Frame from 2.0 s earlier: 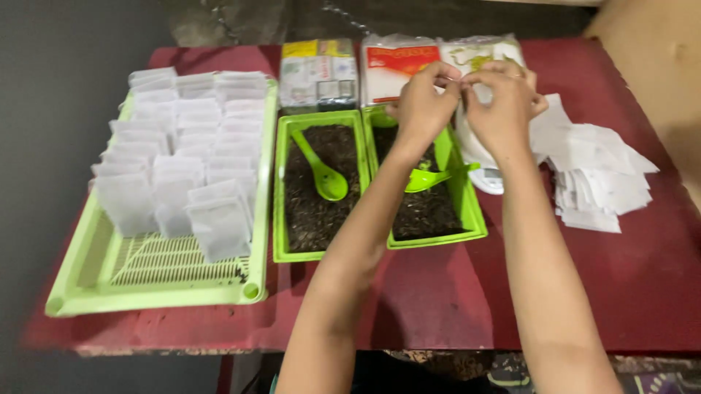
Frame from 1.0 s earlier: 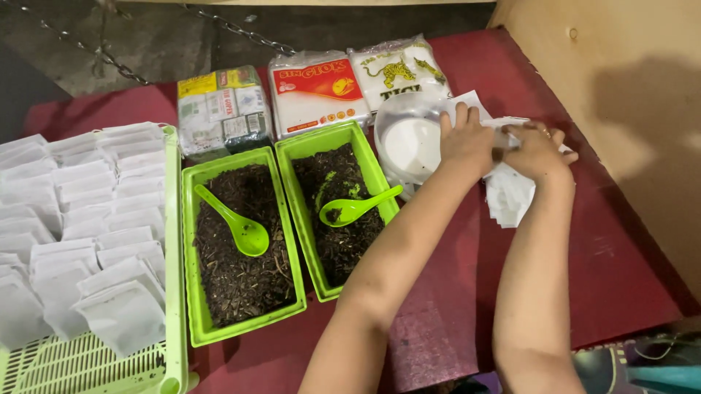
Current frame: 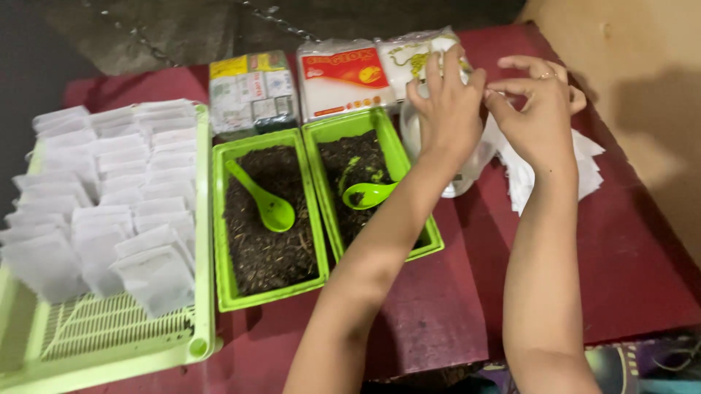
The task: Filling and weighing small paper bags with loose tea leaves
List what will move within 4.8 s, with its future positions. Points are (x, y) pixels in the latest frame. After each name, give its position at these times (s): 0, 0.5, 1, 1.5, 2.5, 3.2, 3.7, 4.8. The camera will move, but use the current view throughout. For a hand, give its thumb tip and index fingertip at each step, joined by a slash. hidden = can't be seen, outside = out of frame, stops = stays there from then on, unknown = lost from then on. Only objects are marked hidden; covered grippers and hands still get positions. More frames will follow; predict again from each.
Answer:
white paper tea bag: (490, 109) (333, 126) (290, 147) (306, 159) (305, 169) (323, 180) (314, 189) (302, 167)
left hand: (476, 98)/(481, 82) (341, 134)/(338, 136) (282, 156)/(287, 138) (316, 162)/(310, 149) (284, 157)/(263, 155) (296, 167)/(303, 169) (323, 181)/(305, 170) (272, 158)/(265, 158)
right hand: (490, 93)/(482, 90) (352, 115)/(337, 103) (311, 150)/(305, 136) (325, 150)/(323, 153) (324, 154)/(340, 149) (329, 140)/(335, 148) (311, 164)/(320, 171) (324, 148)/(327, 141)

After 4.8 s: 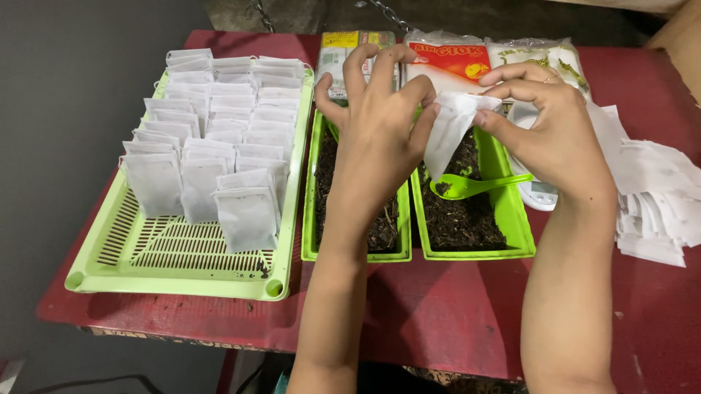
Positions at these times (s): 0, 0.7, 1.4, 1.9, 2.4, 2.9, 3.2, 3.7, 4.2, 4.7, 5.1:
white paper tea bag: (451, 127) (452, 131) (469, 130) (468, 123) (428, 120) (431, 123) (436, 124) (437, 125) (439, 126) stops
green plastic spoon: (468, 186) (468, 186) (468, 186) (468, 186) (468, 186) (464, 185) (459, 173) (467, 148) (466, 164) (465, 179) (478, 201)
left hand: (434, 108)/(425, 107) (463, 138)/(442, 122) (466, 156)/(456, 149) (491, 173)/(473, 98) (382, 137)/(396, 123) (399, 142)/(401, 124) (404, 135)/(406, 128) (410, 134)/(410, 131) (411, 146)/(408, 139) (413, 150)/(408, 147) (409, 152)/(411, 142)
right hand: (474, 114)/(478, 107) (472, 120)/(474, 110) (490, 117)/(494, 99) (503, 108)/(509, 88) (496, 179)/(488, 153) (499, 188)/(496, 183) (476, 156)/(478, 149) (492, 132)/(501, 130) (479, 135)/(488, 113) (495, 176)/(482, 168) (512, 190)/(496, 188)

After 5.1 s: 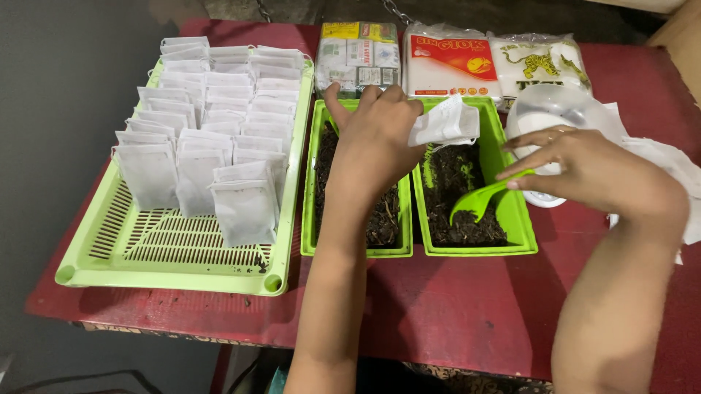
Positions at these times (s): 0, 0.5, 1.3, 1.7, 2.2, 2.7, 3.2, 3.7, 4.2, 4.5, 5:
white paper tea bag: (446, 124) (445, 123) (448, 126) (439, 138) (427, 147) (447, 143) (446, 134) (437, 123) (442, 123) (444, 122) (460, 126)
green plastic spoon: (483, 196) (487, 112) (466, 186) (487, 163) (514, 128) (512, 114) (502, 100) (504, 122) (472, 172) stops
left hand: (413, 146)/(415, 135) (416, 148)/(415, 133) (418, 145)/(418, 132) (406, 155)/(400, 163) (383, 161)/(388, 161) (428, 177)/(413, 168) (440, 168)/(413, 152) (428, 161)/(408, 145) (430, 160)/(414, 141) (433, 156)/(414, 135) (457, 166)/(439, 131)
right hand: (516, 186)/(500, 184) (511, 122)/(506, 106) (488, 168)/(480, 169) (511, 141)/(508, 142) (586, 90)/(580, 94) (573, 86)/(566, 85) (568, 99)/(563, 89) (541, 103)/(552, 99) (507, 156)/(516, 158) (503, 145)/(509, 132) (484, 124)/(487, 115)

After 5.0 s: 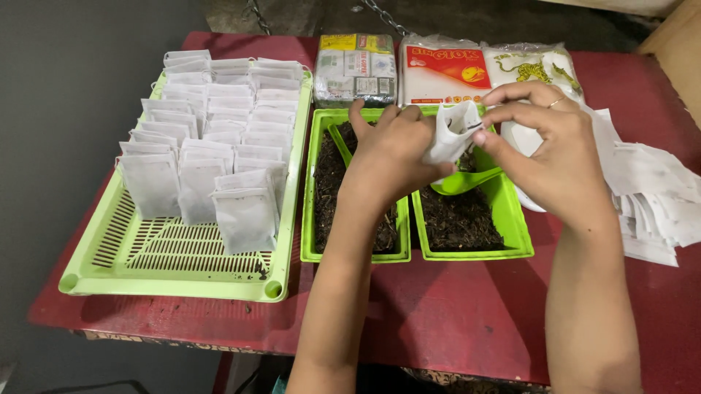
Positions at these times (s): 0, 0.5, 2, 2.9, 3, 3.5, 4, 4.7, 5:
white paper tea bag: (453, 134) (475, 129) (486, 92) (482, 92) (486, 97) (488, 118) (453, 130) (470, 140) (473, 146)
left hand: (452, 172)/(433, 138) (456, 132)/(453, 126) (464, 158)/(440, 149) (467, 154)/(426, 142) (464, 154)/(434, 146) (478, 138)/(452, 131) (431, 124)/(431, 122) (457, 136)/(438, 112) (467, 134)/(458, 127)
right hand: (476, 132)/(478, 123) (508, 115)/(509, 108) (485, 135)/(481, 115) (477, 144)/(475, 136) (480, 144)/(477, 139) (487, 136)/(494, 145) (516, 120)/(518, 107) (479, 132)/(501, 135) (470, 137)/(491, 140)

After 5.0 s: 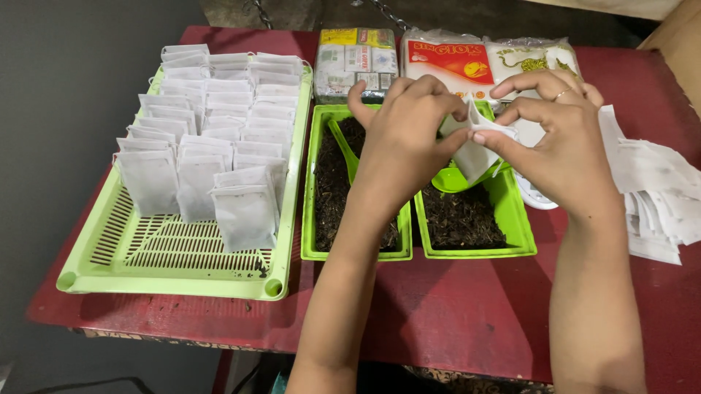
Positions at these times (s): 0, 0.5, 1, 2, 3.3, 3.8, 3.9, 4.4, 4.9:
white paper tea bag: (476, 142) (477, 145) (457, 146) (452, 144) (457, 156) (467, 154) (476, 148) (488, 140) (484, 135)
left hand: (471, 130)/(461, 122) (469, 134)/(468, 126) (450, 121)/(452, 121) (438, 115)/(437, 116) (464, 134)/(458, 132) (495, 187)/(476, 130) (475, 185)/(466, 146) (483, 200)/(464, 125) (472, 166)/(466, 146)
right hand: (474, 134)/(495, 136) (465, 145)/(476, 139) (487, 122)/(490, 123) (485, 132)/(487, 127) (488, 131)/(489, 130) (490, 135)/(492, 132) (502, 137)/(506, 123) (523, 113)/(539, 104) (514, 117)/(527, 122)

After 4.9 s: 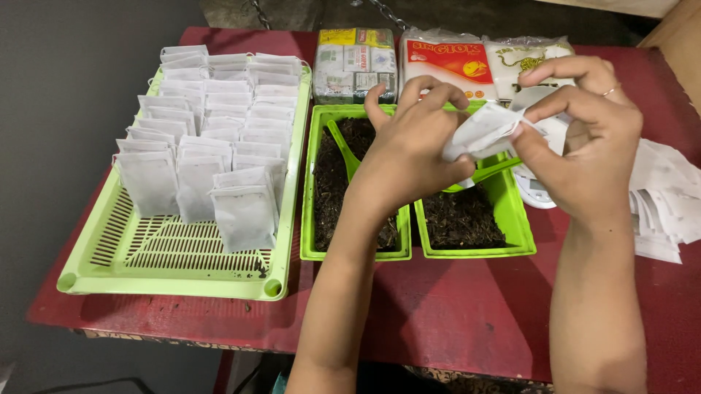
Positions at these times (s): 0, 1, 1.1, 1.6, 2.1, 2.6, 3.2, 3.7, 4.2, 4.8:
white paper tea bag: (482, 135) (462, 130) (462, 129) (465, 132) (465, 136) (462, 136) (465, 137) (464, 141) (451, 138) (460, 142)
green plastic spoon: (482, 175) (466, 176) (466, 176) (462, 175) (449, 184) (451, 166) (444, 168) (469, 178) (517, 131) (529, 113)
left hand: (470, 165)/(464, 146) (416, 155)/(414, 133) (418, 154)/(416, 133) (420, 155)/(417, 136) (418, 155)/(416, 138) (422, 157)/(415, 142) (416, 157)/(417, 142) (417, 160)/(421, 142) (415, 157)/(404, 152) (432, 176)/(414, 166)
right hand: (511, 116)/(524, 122) (501, 169)/(507, 161) (504, 176)/(512, 169) (510, 161)/(498, 135) (494, 169)/(478, 158) (512, 146)/(502, 140) (502, 157)/(484, 123) (513, 147)/(503, 143) (584, 94)/(571, 96) (624, 79)/(608, 83)

